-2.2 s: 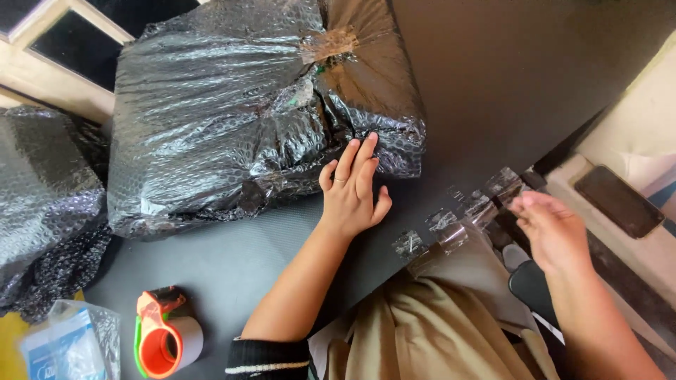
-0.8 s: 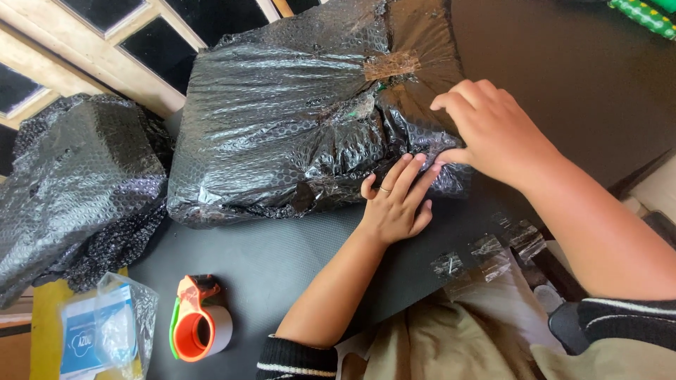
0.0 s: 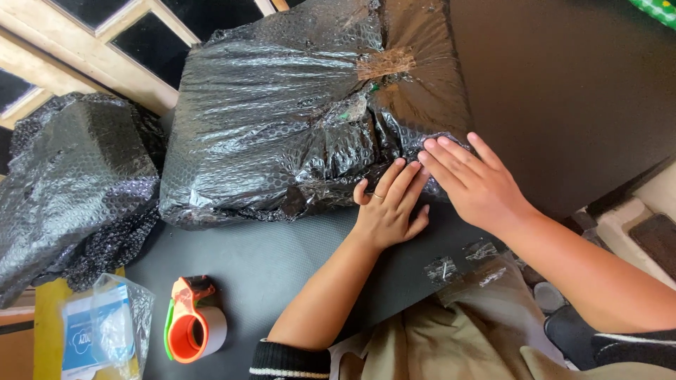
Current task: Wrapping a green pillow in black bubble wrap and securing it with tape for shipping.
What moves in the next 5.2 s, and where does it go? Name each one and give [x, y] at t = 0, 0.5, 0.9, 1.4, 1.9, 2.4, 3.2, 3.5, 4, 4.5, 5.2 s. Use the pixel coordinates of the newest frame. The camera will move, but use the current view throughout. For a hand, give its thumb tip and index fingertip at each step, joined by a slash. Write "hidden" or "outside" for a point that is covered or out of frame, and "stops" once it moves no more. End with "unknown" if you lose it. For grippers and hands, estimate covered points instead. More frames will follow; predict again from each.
pillow wrapped in black bubble wrap: [317, 111] [317, 111] [317, 111] [319, 116] [319, 118] [292, 162] [333, 153] [308, 139] [305, 138] [305, 155] [317, 131]
left hand: [426, 207]/[427, 174] [429, 211]/[424, 181] [423, 220]/[417, 196] [426, 215]/[402, 169] [316, 302]/[284, 272] [337, 335]/[267, 308] [307, 308]/[256, 272] [206, 276]/[169, 271] [352, 282]/[326, 250] [339, 350]/[275, 306] [267, 285]/[214, 261]
right hand: [442, 175]/[420, 152] [438, 177]/[414, 151] [447, 204]/[455, 141] [433, 214]/[453, 144] [426, 214]/[463, 166] [420, 128]/[427, 90] [475, 179]/[508, 206] [379, 335]/[400, 313] [393, 336]/[368, 293] [452, 127]/[437, 76] [417, 114]/[400, 116]

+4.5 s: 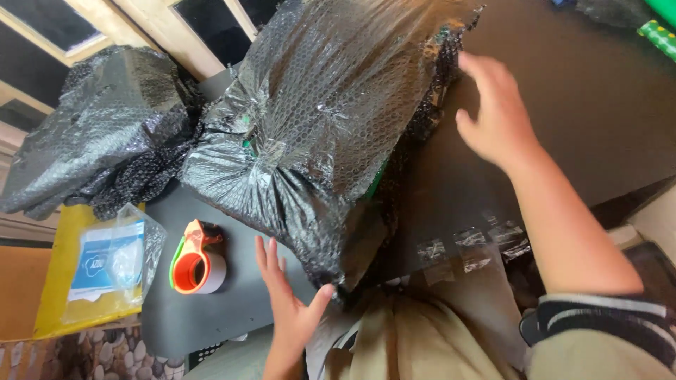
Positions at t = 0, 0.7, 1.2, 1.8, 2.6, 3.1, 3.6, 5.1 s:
pillow wrapped in black bubble wrap: [327, 121] [338, 109] [361, 101] [360, 103] [359, 104] [374, 113] [372, 115] [362, 79]
left hand: [327, 284]/[278, 241] [273, 233]/[230, 202] [280, 216]/[277, 195] [331, 212]/[333, 200] [315, 197]/[316, 181] [298, 200]/[306, 181] [306, 202]/[299, 184] [236, 119]/[209, 104]
right hand: [462, 113]/[456, 64] [434, 106]/[419, 105] [379, 159]/[369, 162] [374, 179]/[367, 179] [381, 184]/[378, 181] [361, 207]/[356, 193] [365, 210]/[358, 190] [377, 260]/[364, 224]

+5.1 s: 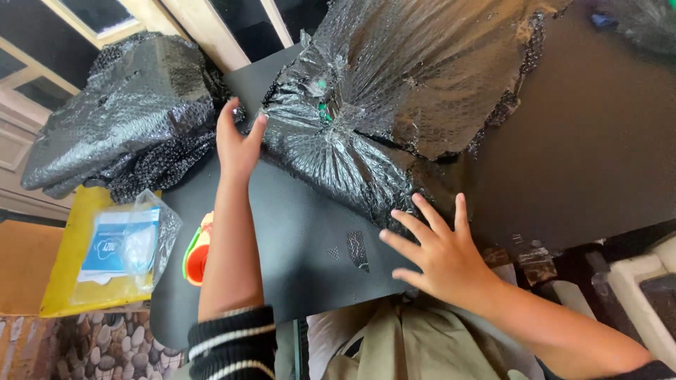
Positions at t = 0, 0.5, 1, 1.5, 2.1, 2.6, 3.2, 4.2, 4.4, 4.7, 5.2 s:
pillow wrapped in black bubble wrap: [396, 90] [388, 77] [381, 107] [385, 109] stops
left hand: [263, 119]/[238, 101] [313, 163]/[288, 174] [460, 271]/[477, 230] [337, 181]/[325, 157] [381, 150]/[381, 140] [385, 156]/[381, 151] [492, 156]/[487, 140] [485, 145]/[480, 144] [483, 142]/[486, 140] stops
right hand: [395, 272]/[386, 235] [505, 164]/[486, 153] [497, 186]/[495, 174] [480, 201]/[487, 187] [559, 209]/[567, 202] [521, 161]/[539, 141] [503, 168]/[524, 147] [517, 151]/[520, 152] [522, 151]/[521, 155] [518, 163]/[519, 166] [532, 148]/[530, 149]

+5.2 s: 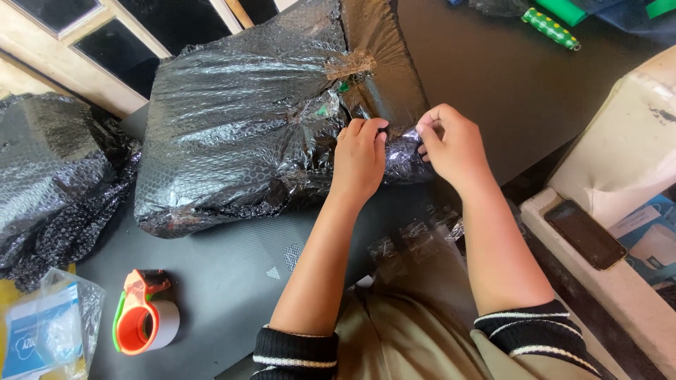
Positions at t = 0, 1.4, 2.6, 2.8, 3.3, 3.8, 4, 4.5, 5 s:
strip of clear tape: [412, 137] [401, 145] [410, 156] [420, 154] [461, 114] [485, 202] [470, 202] [478, 205] [478, 202]
left hand: [381, 133]/[385, 124] [374, 175]/[379, 160] [374, 174]/[378, 161] [374, 174]/[378, 161] [373, 176]/[380, 160] [375, 173]/[384, 161] [381, 176]/[386, 159] [222, 179]/[204, 162] [288, 193]/[280, 184]
right hand: [422, 127]/[421, 129] [383, 158]/[401, 164] [409, 157]/[407, 168] [420, 153]/[419, 166] [472, 108]/[481, 117] [491, 210]/[496, 218] [469, 217]/[468, 199] [499, 204]/[496, 199] [314, 207]/[308, 206]

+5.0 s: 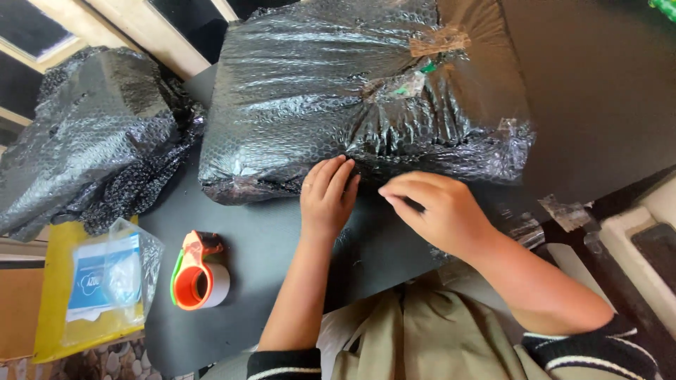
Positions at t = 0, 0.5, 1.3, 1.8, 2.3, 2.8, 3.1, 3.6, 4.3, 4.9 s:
strip of clear tape: [372, 160] [372, 160] [372, 160] [353, 155] [357, 156] [366, 159] [369, 159] [368, 165] [367, 162] [366, 142]
left hand: [353, 173]/[348, 163] [343, 172]/[347, 163] [344, 170]/[346, 168] [343, 175]/[346, 177] [334, 167]/[341, 169] [340, 168]/[342, 172] [339, 169]/[341, 172] [338, 169]/[340, 171] [335, 172]/[338, 169] [363, 171]/[367, 168]
right hand: [390, 193]/[384, 191] [378, 165]/[378, 161] [377, 177]/[378, 164] [346, 163]/[357, 167] [356, 158]/[363, 164] [367, 158]/[373, 166] [376, 153]/[377, 162] [365, 193]/[376, 174] [383, 157]/[384, 161] [381, 125]/[385, 134]

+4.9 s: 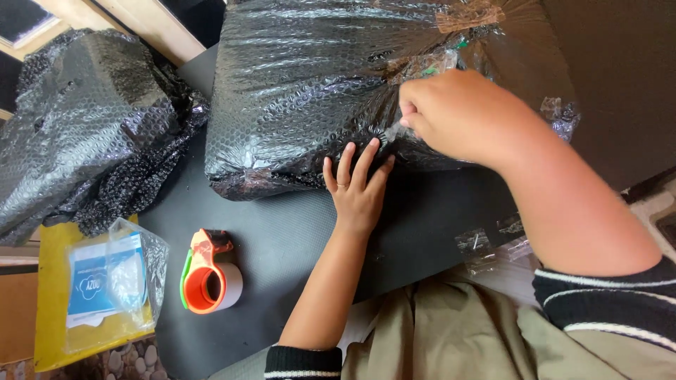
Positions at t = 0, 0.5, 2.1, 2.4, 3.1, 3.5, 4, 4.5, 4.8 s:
strip of clear tape: [394, 132] [410, 43] hidden [596, 204] stops
right hand: [416, 113]/[420, 123] [455, 32]/[457, 34] [592, 185]/[566, 171] [405, 243]/[386, 237] [297, 186]/[286, 176] [306, 189]/[285, 177] [308, 189]/[286, 178] [309, 186]/[291, 176] [308, 186]/[293, 177]

